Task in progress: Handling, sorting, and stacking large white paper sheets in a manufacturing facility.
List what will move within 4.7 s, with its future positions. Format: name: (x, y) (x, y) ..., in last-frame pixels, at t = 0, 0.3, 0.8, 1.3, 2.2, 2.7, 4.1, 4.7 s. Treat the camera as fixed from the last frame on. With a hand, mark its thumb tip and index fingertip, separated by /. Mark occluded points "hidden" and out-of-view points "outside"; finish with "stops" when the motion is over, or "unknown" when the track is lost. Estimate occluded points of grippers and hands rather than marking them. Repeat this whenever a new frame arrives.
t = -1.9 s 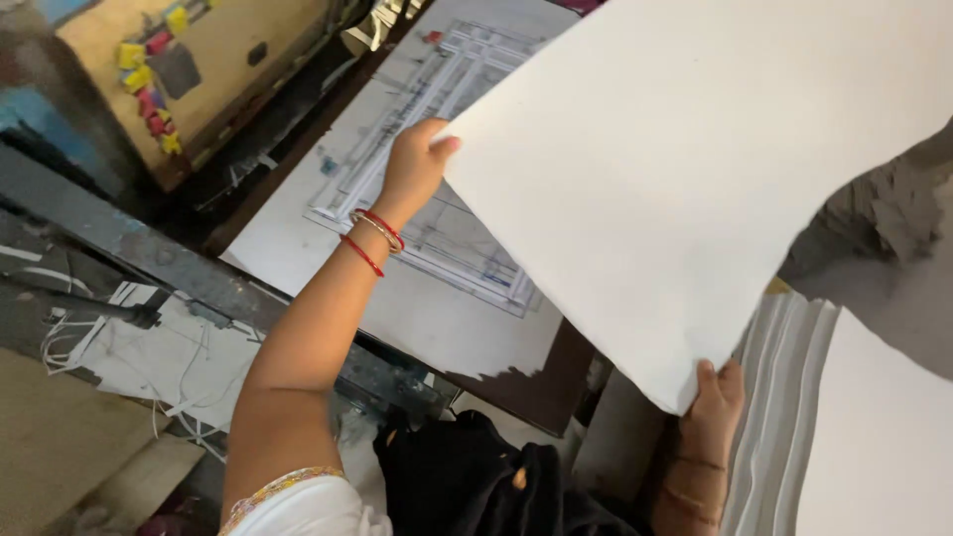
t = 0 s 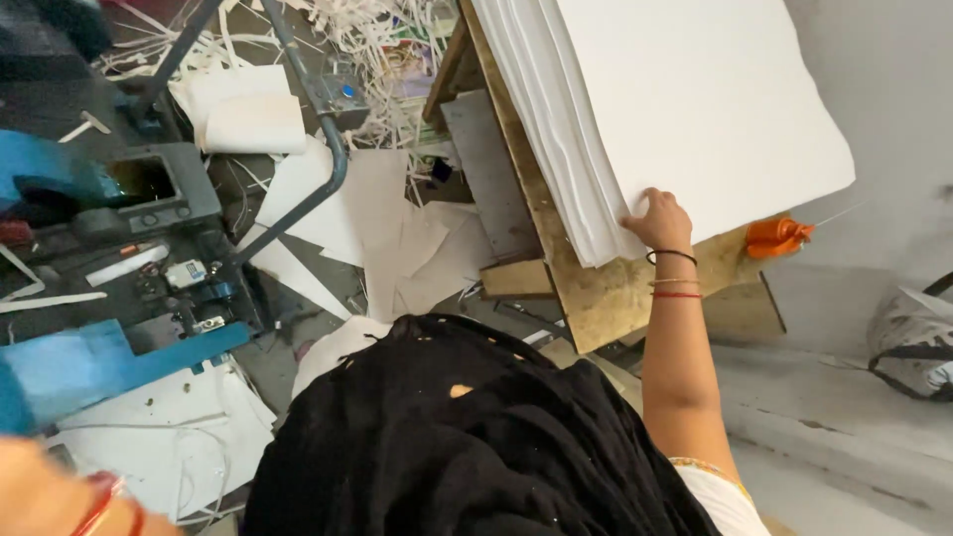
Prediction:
large white paper sheet: (700, 97) (726, 123) (758, 140) (722, 131) (477, 95) outside hidden hidden
large white paper sheet: hidden hidden hidden hidden (793, 123) (793, 123) (662, 113) (685, 151)
right hand: (625, 218)/(651, 192) (638, 214)/(647, 200) (641, 220)/(646, 217) (654, 216)/(645, 233) (618, 239)/(615, 223) (313, 192)/(314, 177) (588, 229)/(610, 213) (596, 239)/(604, 229)

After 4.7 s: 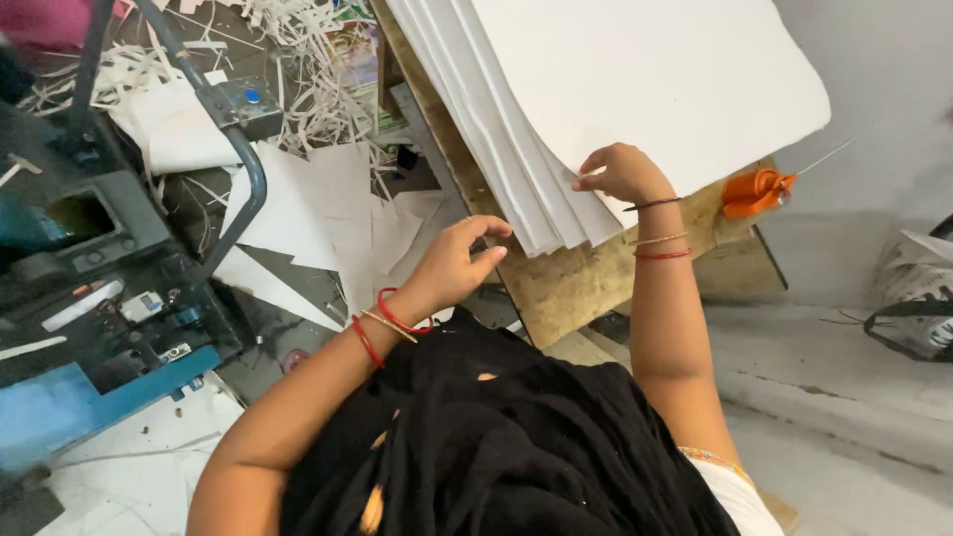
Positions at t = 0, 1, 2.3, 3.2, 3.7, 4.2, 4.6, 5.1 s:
large white paper sheet: (648, 74) (560, 108) (2, 154) outside stops
large white paper sheet: hidden outside outside outside outside outside (577, 92) (647, 129)
left hand: (500, 252)/(503, 231) (417, 256)/(424, 252) (3, 371)/outside outside unknown
right hand: (576, 187)/(585, 176) (687, 264)/(693, 259) (222, 243)/(221, 237) (329, 193)/(330, 181) (483, 342)/(441, 302) (540, 208)/(542, 186) (533, 209)/(538, 197) (565, 215)/(569, 206)

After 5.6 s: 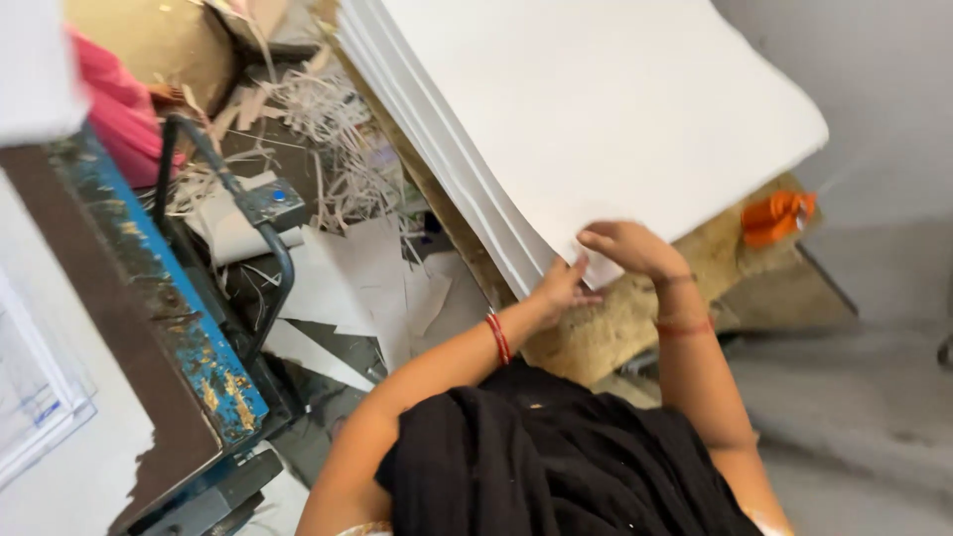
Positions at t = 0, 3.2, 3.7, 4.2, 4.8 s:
large white paper sheet: (603, 104) outside outside outside outside
left hand: (584, 256)/(579, 252) outside (17, 433)/(15, 436) (58, 451)/(54, 458) (16, 526)/outside
right hand: (580, 238)/(584, 235) (366, 164)/(365, 146) (171, 260)/(178, 241) (196, 293)/(195, 252) (373, 261)/(386, 246)

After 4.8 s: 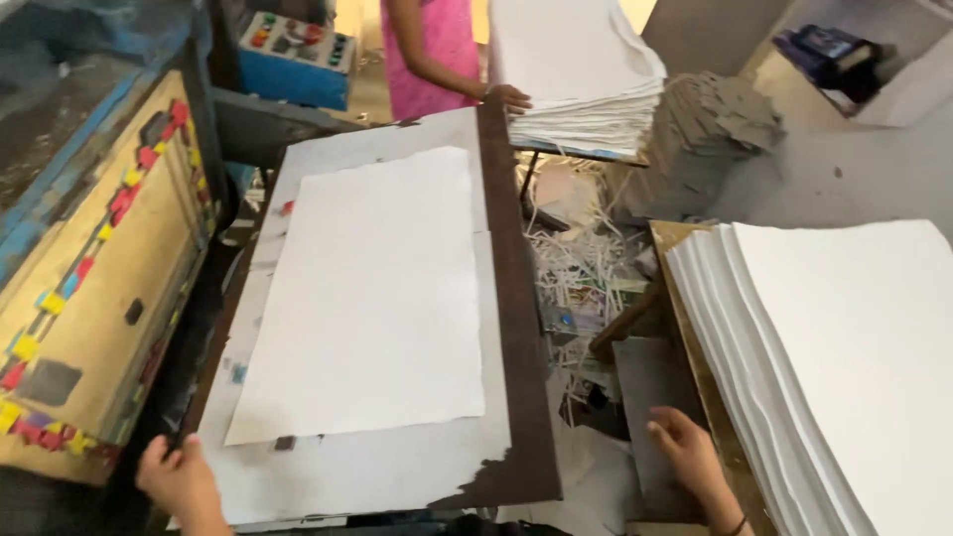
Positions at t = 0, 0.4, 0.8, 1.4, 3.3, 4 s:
large white paper sheet: (864, 365) (864, 365) (852, 335) (905, 367) (675, 287) (321, 228)
left hand: (195, 437)/(164, 437) (253, 423)/(222, 408) (648, 400)/(647, 382) (752, 472)/(750, 465) (512, 293)/(514, 277) (218, 358)/(208, 357)
right hand: (653, 420)/(657, 412) (778, 482)/(797, 464) (777, 442)/(789, 431) (778, 424)/(782, 428) unknown

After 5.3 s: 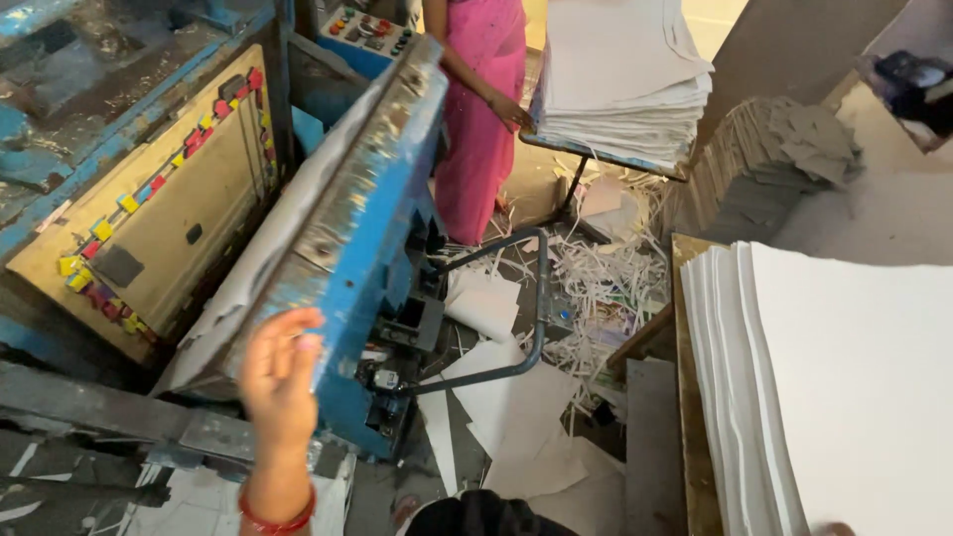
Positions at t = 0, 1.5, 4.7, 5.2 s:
large white paper sheet: (864, 387) outside (804, 407) (801, 399)
left hand: (312, 337)/(303, 315) outside/(744, 521) (599, 453)/(598, 441) (593, 434)/(599, 422)

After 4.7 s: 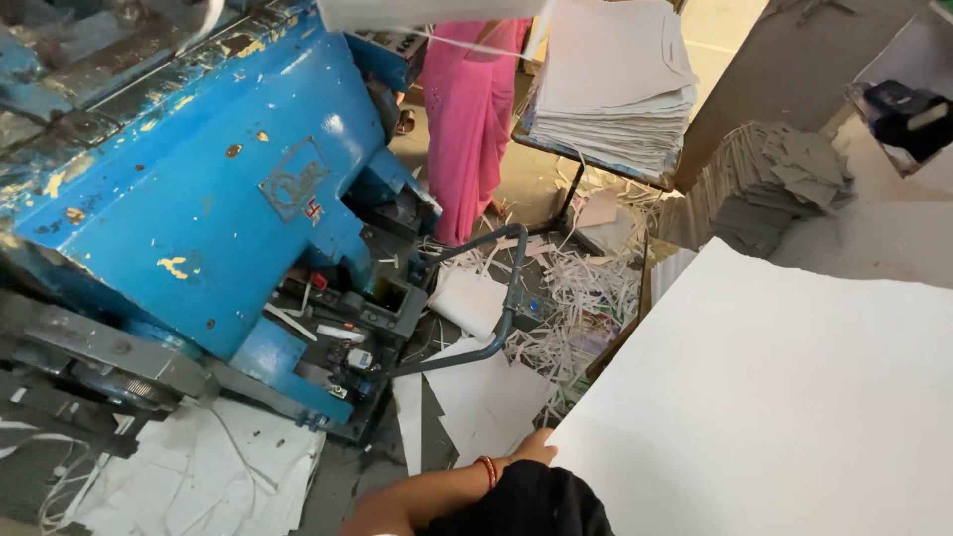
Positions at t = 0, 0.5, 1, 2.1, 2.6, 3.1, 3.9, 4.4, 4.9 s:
large white paper sheet: (759, 409) (753, 391) (591, 189) (374, 146) (367, 153) (367, 153) hidden hidden hidden
large white paper sheet: hidden hidden (772, 272) (772, 272) (772, 272) (772, 272) (862, 441) (860, 447) (731, 388)
left hand: (559, 446)/(560, 436) (553, 421)/(562, 411) (458, 167)/(471, 153) (303, 250)/(299, 247) (251, 236)/(225, 222) (292, 221)/(283, 202) (598, 435)/(609, 428) outside (551, 411)/(558, 414)

